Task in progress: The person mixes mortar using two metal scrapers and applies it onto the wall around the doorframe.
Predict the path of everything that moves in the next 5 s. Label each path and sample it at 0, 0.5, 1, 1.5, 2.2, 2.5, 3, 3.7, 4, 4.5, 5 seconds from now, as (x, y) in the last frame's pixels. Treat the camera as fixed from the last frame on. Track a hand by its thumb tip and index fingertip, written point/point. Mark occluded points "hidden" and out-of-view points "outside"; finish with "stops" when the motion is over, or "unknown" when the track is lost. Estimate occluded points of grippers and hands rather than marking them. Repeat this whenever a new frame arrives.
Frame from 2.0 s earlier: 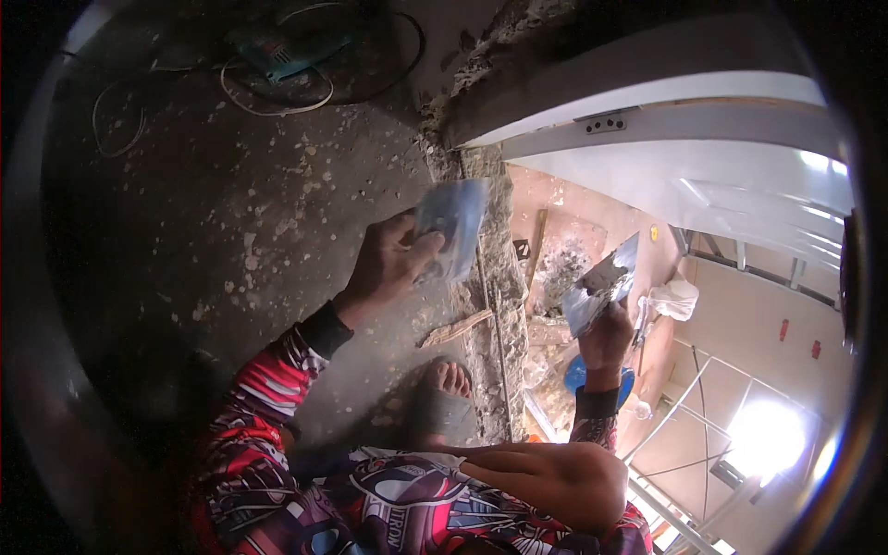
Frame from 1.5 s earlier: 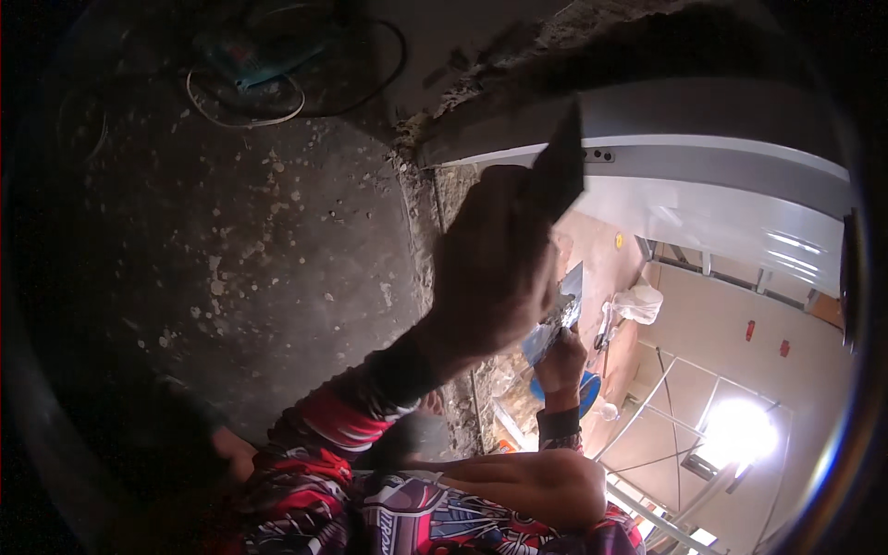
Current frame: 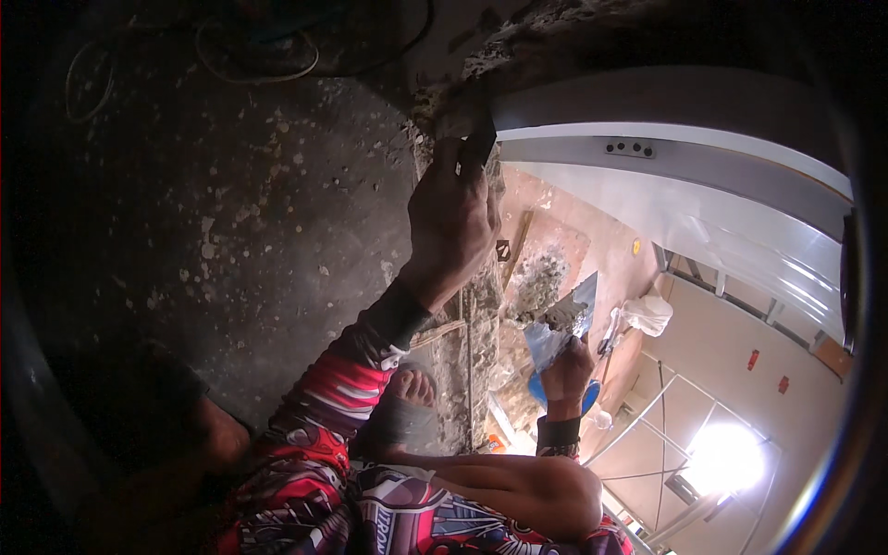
blue steel scraper blade: (476, 132) (471, 138) (451, 132) (451, 135) (420, 144) (417, 186) (479, 287) (441, 238) (468, 259) (438, 240) (501, 287)
blue steel scraper blade: (563, 319) (564, 319) (564, 320) (565, 321) (565, 321) (529, 304) (504, 299) (505, 314) (509, 305) (548, 302) (538, 303)
left hand: (480, 182)/(487, 120) (473, 188)/(480, 128) (460, 171)/(459, 136) (464, 177)/(457, 145) (429, 166)/(422, 161) (409, 205)/(401, 204) (490, 260)/(497, 269) (445, 247)/(448, 269) (471, 245)/(501, 256) (436, 226)/(432, 215) (495, 287)/(489, 277)
right hand: (576, 343)/(570, 309) (577, 342)/(571, 306) (577, 341)/(571, 308) (579, 343)/(573, 308) (578, 346)/(574, 311) (556, 328)/(552, 296) (527, 320)/(525, 284) (532, 329)/(533, 307) (529, 325)/(530, 312) (560, 325)/(561, 316) (528, 341)/(553, 306)

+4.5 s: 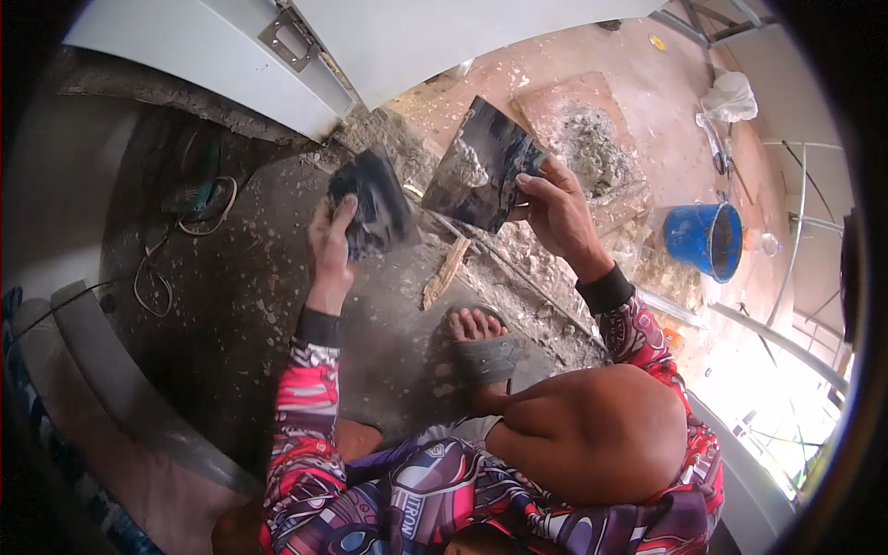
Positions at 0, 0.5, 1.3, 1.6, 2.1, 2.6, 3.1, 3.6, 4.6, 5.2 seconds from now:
blue steel scraper blade: (372, 203) (402, 198) (406, 170) (348, 189) (348, 204) (373, 206) (381, 207) (393, 208) (250, 175) (239, 110)
blue steel scraper blade: (483, 166) (458, 178) (467, 159) (478, 144) (445, 158) (450, 155) (449, 157) (449, 157) (505, 169) (518, 170)
left hand: (353, 198)/(354, 192) (388, 204)/(387, 200) (366, 226)/(388, 184) (333, 223)/(328, 190) (321, 235)/(316, 214) (335, 242)/(361, 200) (337, 241)/(371, 201) (364, 223)/(370, 207) (270, 220)/(274, 212) (275, 134)/(239, 117)
right hand: (522, 175)/(517, 165) (490, 217)/(476, 167) (501, 169)/(495, 160) (525, 154)/(527, 153) (489, 155)/(481, 146) (483, 154)/(479, 154) (480, 155)/(466, 147) (476, 150)/(464, 150) (543, 173)/(524, 150) (552, 176)/(531, 150)

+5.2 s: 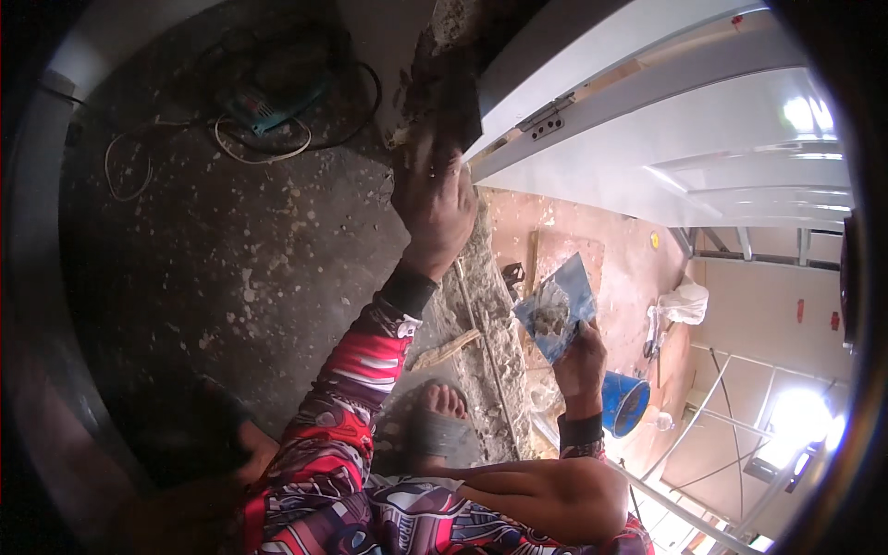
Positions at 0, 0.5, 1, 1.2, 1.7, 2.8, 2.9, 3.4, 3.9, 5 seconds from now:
blue steel scraper blade: (452, 111) (453, 118) (447, 246) (468, 288) (489, 301) (439, 68) (442, 95) (527, 261) (461, 250) (474, 269)
blue steel scraper blade: (558, 307) (552, 305) (546, 259) (557, 256) (531, 280) (515, 296) (501, 253) (482, 272) (509, 269) (519, 301)
left hand: (450, 157)/(457, 121) (446, 176)/(455, 144) (432, 276)/(433, 255) (451, 306)/(455, 295) (481, 313)/(485, 300) (438, 133)/(428, 137) (444, 154)/(432, 155) (462, 285)/(514, 263) (402, 262)/(449, 243) (450, 280)/(460, 267)
right hand: (583, 325)/(572, 297) (578, 321)/(570, 295) (578, 285)/(575, 263) (581, 284)/(579, 265) (534, 317)/(546, 272) (549, 309)/(537, 296) (532, 274)/(520, 261) (520, 267)/(510, 258) (548, 285)/(536, 265) (522, 310)/(513, 308)

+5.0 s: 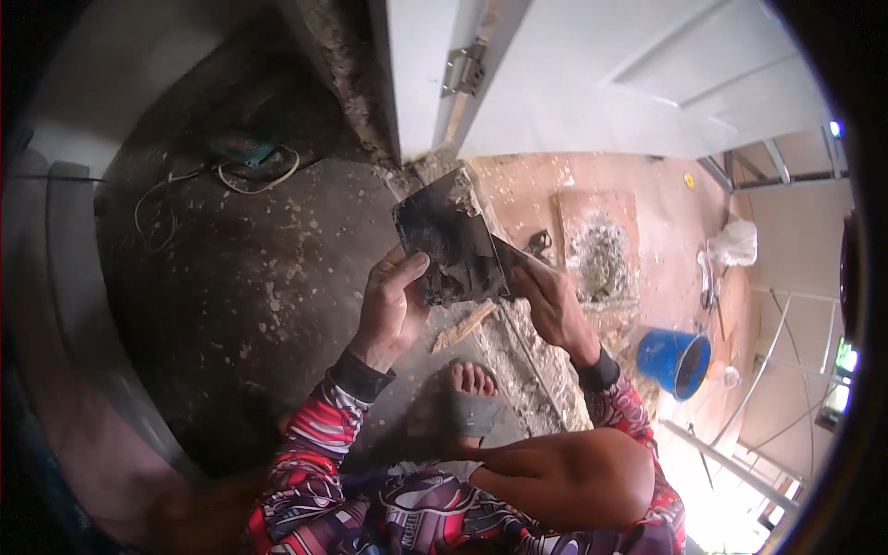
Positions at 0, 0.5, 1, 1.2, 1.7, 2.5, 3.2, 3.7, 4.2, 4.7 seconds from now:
blue steel scraper blade: (451, 239) (330, 79) (402, 63) (409, 75) (355, 155) (364, 121) (309, 125) (408, 265) (391, 220) (460, 250)
blue steel scraper blade: (515, 264) (514, 251) (513, 267) (517, 265) (526, 264) (517, 265) (520, 258) (492, 251) (498, 260) (585, 300)
left hand: (427, 254)/(439, 240) (339, 134)/(338, 139) (419, 112)/(403, 75) (422, 133)/(409, 97) (355, 190)/(353, 182) (355, 120)/(356, 96) (298, 144)/(307, 127) (410, 286)/(415, 252) (376, 255)/(388, 240) (444, 263)/(437, 281)
right hand: (519, 272)/(512, 273) (552, 254)/(534, 241) (554, 268)/(538, 262) (556, 268)/(541, 265) (562, 268)/(550, 265) (555, 267)/(542, 263) (562, 265)/(547, 257) (532, 254)/(518, 238) (531, 266)/(523, 248) (624, 318)/(614, 296)

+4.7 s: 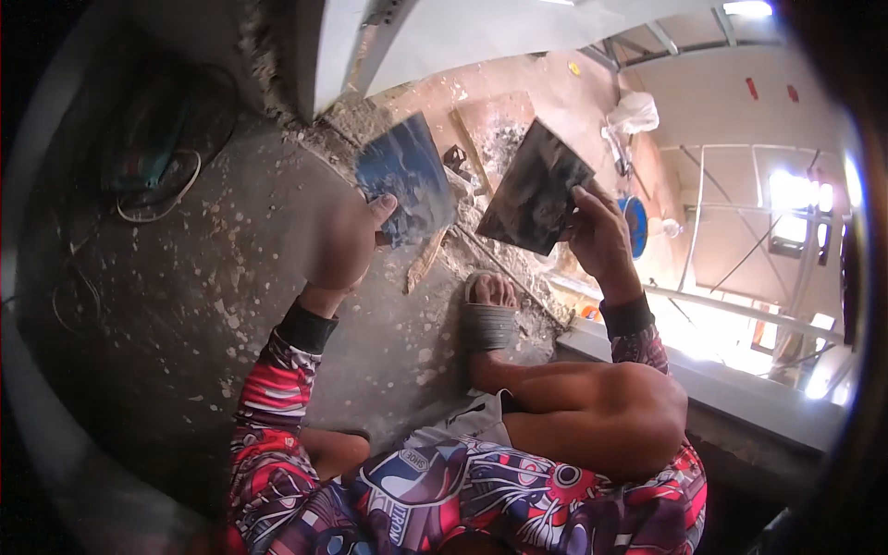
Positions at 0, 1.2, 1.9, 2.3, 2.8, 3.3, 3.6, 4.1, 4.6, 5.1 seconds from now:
blue steel scraper blade: (405, 180) (491, 136) (522, 165) (533, 176) (516, 171) (501, 182) (507, 186) (558, 152) (525, 134) (518, 143)
blue steel scraper blade: (536, 187) (533, 152) (525, 218) (520, 212) (509, 204) (509, 203) (509, 206) (525, 180) (542, 169) (556, 160)
left hand: (394, 198)/(393, 219) (489, 124)/(496, 137) (506, 149)/(515, 150) (532, 166)/(535, 167) (517, 154)/(524, 161) (496, 170)/(508, 174) (499, 177)/(507, 178) (546, 149)/(564, 149) (522, 131)/(524, 128) (512, 142)/(515, 140)
right hand: (578, 191)/(560, 176) (549, 159)/(550, 164) (538, 225)/(533, 221) (531, 217)/(524, 216) (517, 208)/(515, 207) (515, 208)/(514, 203) (515, 211)/(513, 206) (536, 190)/(534, 184) (559, 182)/(553, 172) (569, 175)/(563, 167)

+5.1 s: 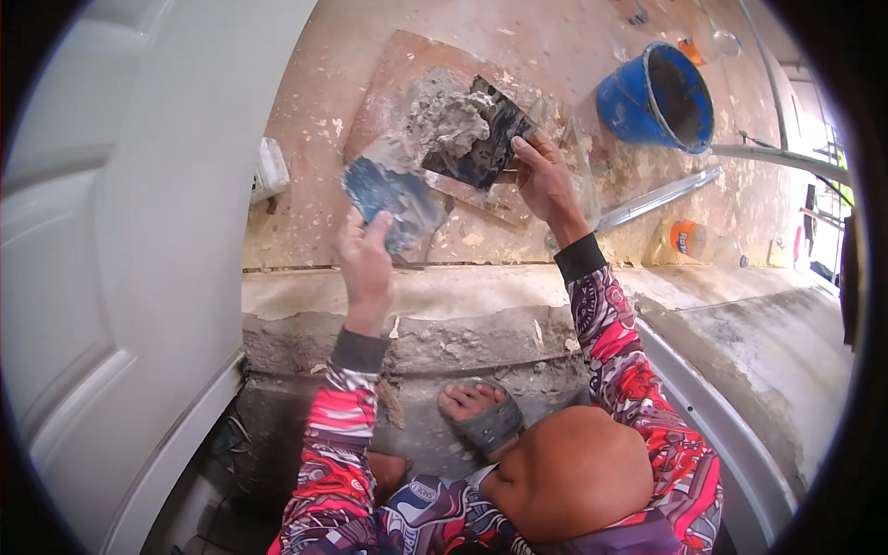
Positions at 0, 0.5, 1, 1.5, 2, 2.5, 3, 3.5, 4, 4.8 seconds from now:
blue steel scraper blade: (393, 198) (396, 149) (470, 126) (436, 140) (425, 126) (400, 113) (403, 154) (349, 251) (359, 351) (327, 383)
blue steel scraper blade: (479, 133) (459, 135) (462, 156) (494, 139) (487, 157) (486, 160) (500, 144) (429, 173) (365, 261) (338, 314)
left hand: (382, 214)/(385, 200) (394, 157)/(405, 141) (409, 141)/(442, 109) (408, 177)/(422, 139) (413, 180)/(417, 159) (388, 153)/(394, 165) (392, 187)/(391, 164) (330, 290)/(326, 255) (334, 384)/(349, 356) (311, 392)/(311, 367)
right hand: (515, 140)/(500, 130) (498, 171)/(475, 128) (513, 146)/(500, 139) (547, 150)/(531, 130) (526, 163)/(512, 157) (524, 166)/(511, 154) (538, 151)/(534, 156) (481, 146)/(457, 133) (396, 243)/(391, 248) (354, 294)/(347, 301)

